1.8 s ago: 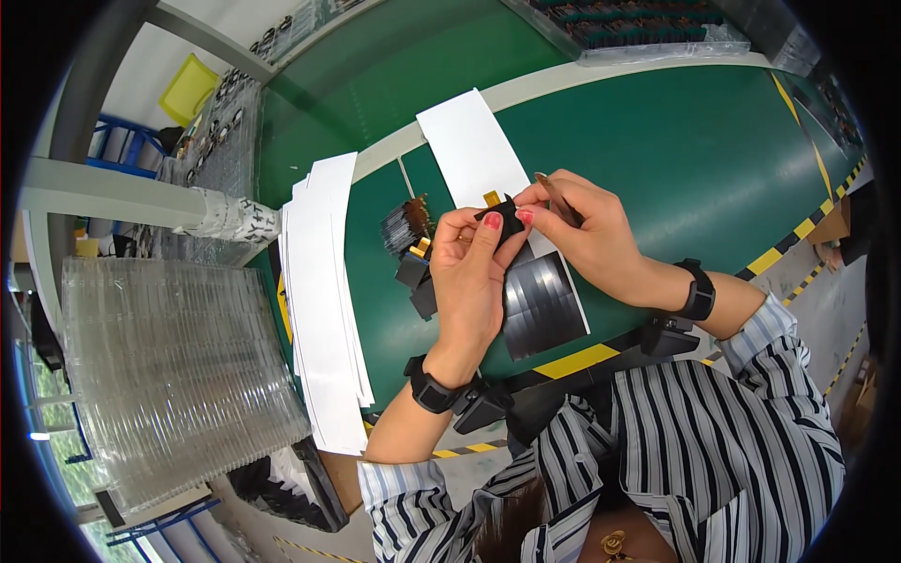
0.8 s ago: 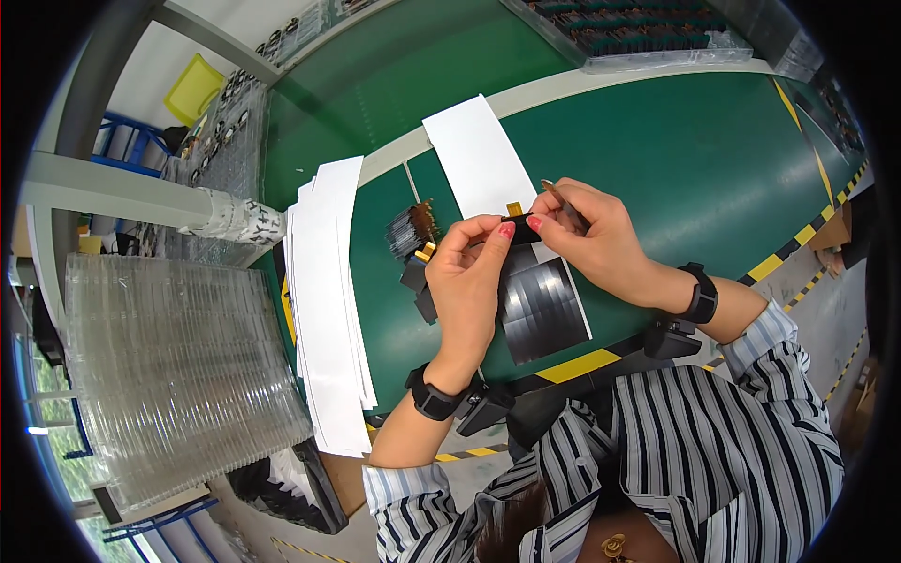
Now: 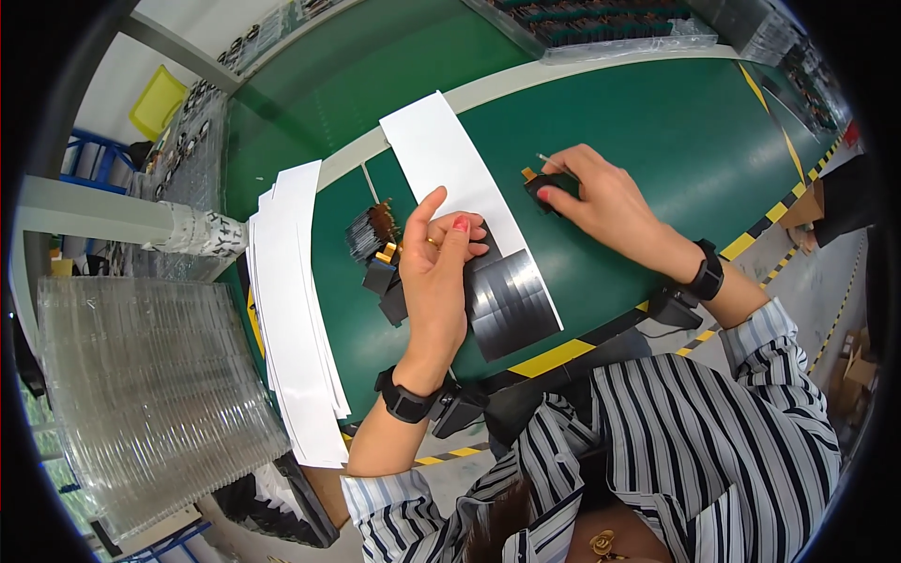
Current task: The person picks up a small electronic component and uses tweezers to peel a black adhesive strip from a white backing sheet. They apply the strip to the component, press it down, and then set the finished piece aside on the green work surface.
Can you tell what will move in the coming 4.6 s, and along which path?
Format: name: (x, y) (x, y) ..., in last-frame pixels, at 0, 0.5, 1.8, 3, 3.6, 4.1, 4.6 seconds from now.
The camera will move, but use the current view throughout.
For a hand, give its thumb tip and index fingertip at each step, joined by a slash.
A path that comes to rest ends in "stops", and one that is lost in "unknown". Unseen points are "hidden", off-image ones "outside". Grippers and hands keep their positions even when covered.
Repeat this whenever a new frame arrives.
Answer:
metal tweezers with yellow end: (550, 163) (576, 169) (542, 174) (556, 152) (547, 165) (557, 148) (563, 176)
black component with gold tab: (552, 187) (562, 188) (561, 216) stops
black component with gold tab: hidden hidden hidden hidden (405, 311) (399, 280) (454, 227)
black adhesive strip: hidden hidden (496, 243) (499, 213) (496, 228) (498, 225) (508, 267)
right hand: (554, 185)/(557, 169) (582, 198)/(586, 176) (537, 159)/(527, 169) (568, 129)/(546, 137) (564, 137)/(541, 145) (581, 115)/(557, 116) (581, 142)/(572, 133)

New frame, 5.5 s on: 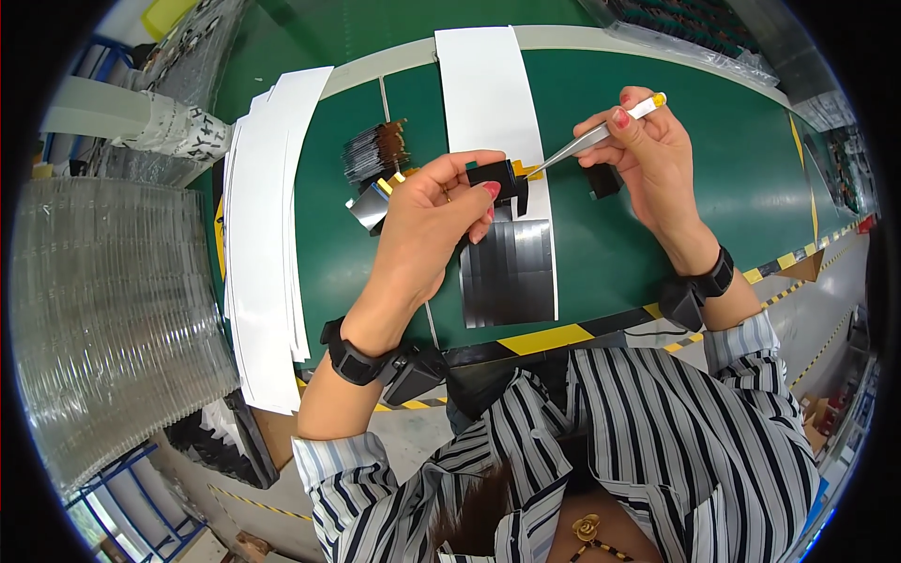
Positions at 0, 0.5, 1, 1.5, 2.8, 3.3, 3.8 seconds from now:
black adhesive strip: (522, 196) (524, 192) (525, 189) (538, 213) (533, 212) (525, 189) (520, 190)

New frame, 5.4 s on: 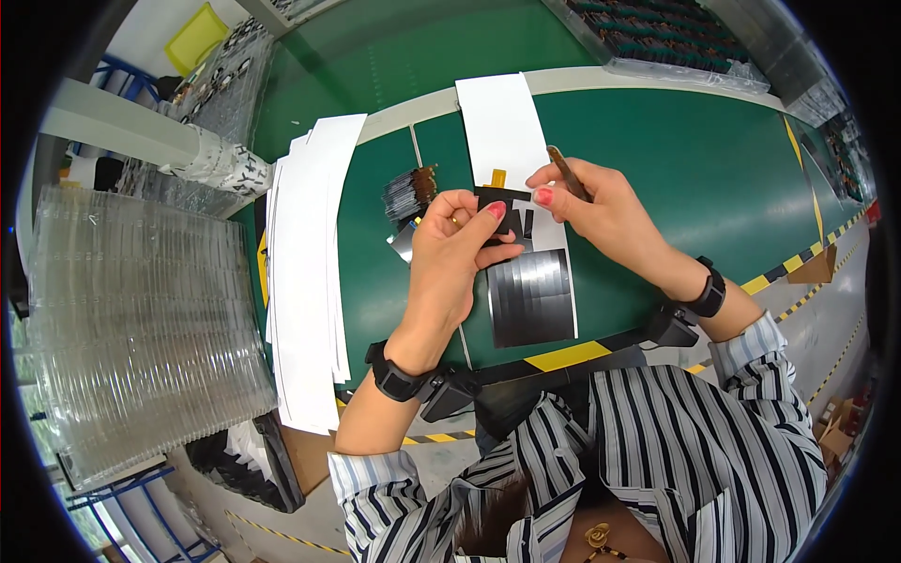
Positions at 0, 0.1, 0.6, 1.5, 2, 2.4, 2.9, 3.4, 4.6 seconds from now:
metal tweezers with yellow end: (569, 175) (566, 175) (565, 181) (579, 194) (581, 181) (580, 192) (568, 201) (604, 206) hidden
black component with gold tab: (494, 210) (499, 207) (504, 212) (514, 208) (525, 205) (524, 209) (528, 219) (606, 194) (594, 209)
black adhesive strip: (503, 193) (505, 190) (504, 197) (507, 196) (523, 194) (522, 201) (524, 207) hidden hidden
left hand: (498, 205)/(489, 198) (498, 204)/(489, 195) (496, 202)/(501, 205) (504, 208)/(500, 204) (503, 205)/(500, 199) (508, 211)/(502, 203) (514, 217)/(515, 205) (481, 203)/(485, 181) (449, 520)/(456, 525)
right hand: (555, 183)/(548, 182) (539, 193)/(538, 196) (541, 198)/(538, 204) (544, 201)/(538, 190) (546, 200)/(543, 193) (545, 205)/(543, 199) (551, 204)/(548, 194) (600, 209)/(604, 177) (755, 351)/(757, 357)

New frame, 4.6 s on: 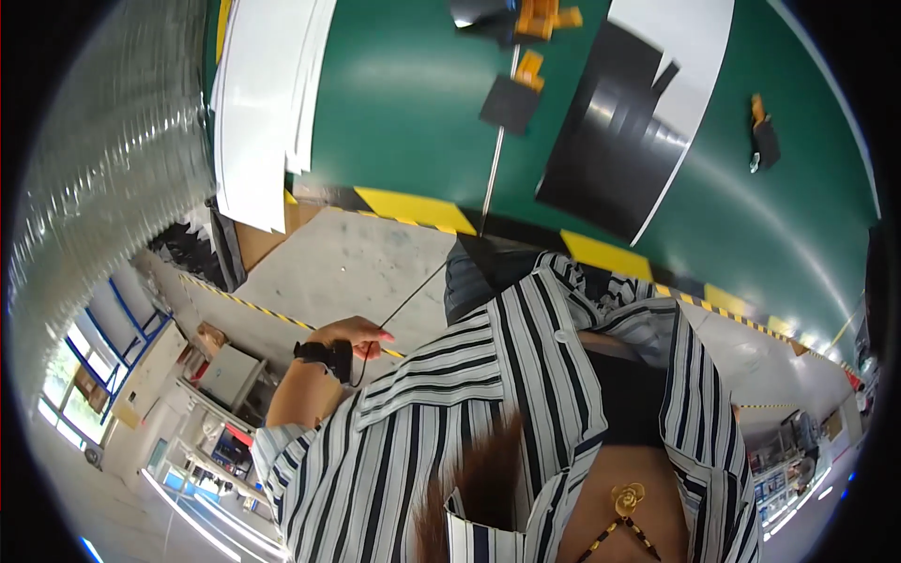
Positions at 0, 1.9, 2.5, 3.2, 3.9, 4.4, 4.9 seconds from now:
metal tweezers with yellow end: hidden hidden (761, 62) (762, 85) (793, 96) (840, 136) (824, 137)
black component with gold tab: (510, 103) (510, 103) (510, 103) (510, 103) (489, 47) (595, 3) (610, 14)
black adhesive strip: (664, 79) (664, 79) (664, 79) (637, 59) (662, 47) (726, 76) (704, 89)
left hand: (386, 335)/(391, 342) (401, 260)/(403, 244) (656, 143)/(667, 79) (651, 167)/(662, 107) (509, 93)/(488, 63) (699, 19)/(709, 7) (693, 22)/(695, 8)

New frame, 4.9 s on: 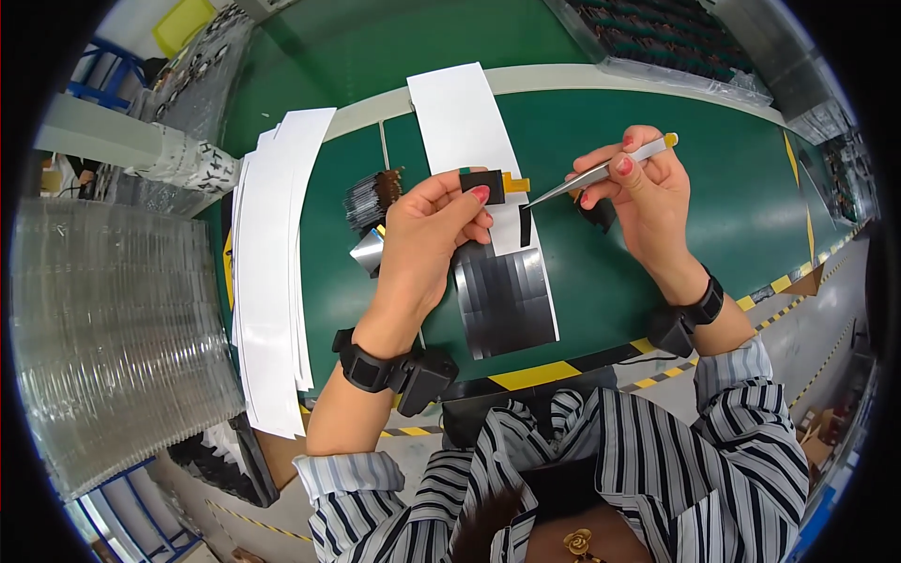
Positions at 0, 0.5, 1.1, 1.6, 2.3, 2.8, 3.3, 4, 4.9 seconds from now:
metal tweezers with yellow end: (598, 173) (595, 164) (594, 166) (595, 160) (593, 156) (601, 215) (595, 204) (583, 207) (566, 185)
black component with gold tab: (484, 187) (493, 192) (496, 196) (500, 201) (502, 202) (507, 186) (525, 197) (528, 211) (610, 197)
black adhesive strip: (525, 225) (520, 197) (520, 199) (523, 208) (522, 206) (507, 176) (513, 190) (521, 203) hidden
left hand: (485, 194)/(486, 178) (491, 198)/(491, 179) (495, 201)/(496, 187) (499, 206)/(499, 194) (500, 205)/(500, 196) (500, 200)/(492, 195) (517, 211)/(503, 206) (506, 213)/(500, 197) (485, 232)/(483, 199)
right hand: (628, 153)/(621, 146) (617, 149)/(613, 141) (611, 148)/(607, 144) (614, 142)/(609, 139) (613, 139)/(607, 135) (567, 197)/(560, 183) (555, 201)/(551, 186) (550, 211)/(552, 206) (629, 195)/(633, 173)

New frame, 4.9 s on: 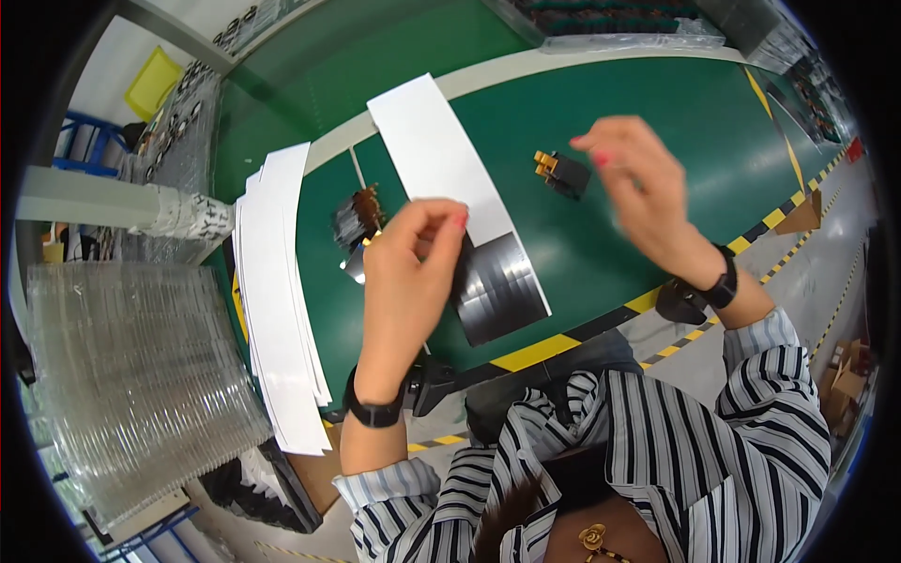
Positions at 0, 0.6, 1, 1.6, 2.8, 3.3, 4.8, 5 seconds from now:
metal tweezers with yellow end: (526, 169) (515, 159) (512, 161) (517, 154) (554, 92) (549, 106) (537, 125) (539, 125)
black component with gold tab: hidden hidden hidden hidden (457, 218) (437, 176) (453, 189) (454, 190)
black adhesive strip: hidden (465, 223) (465, 223) (467, 214) (482, 134) (472, 150) (474, 184) (474, 184)
left hand: (458, 229)/(451, 199) (484, 298)/(466, 255) unknown
right hand: (585, 165)/(584, 144) (505, 142)/(499, 159) (508, 145)/(503, 155) (522, 128)/(506, 138) (586, 71)/(556, 72) (582, 72)/(560, 73) (556, 105)/(558, 100) (557, 102)/(556, 98)

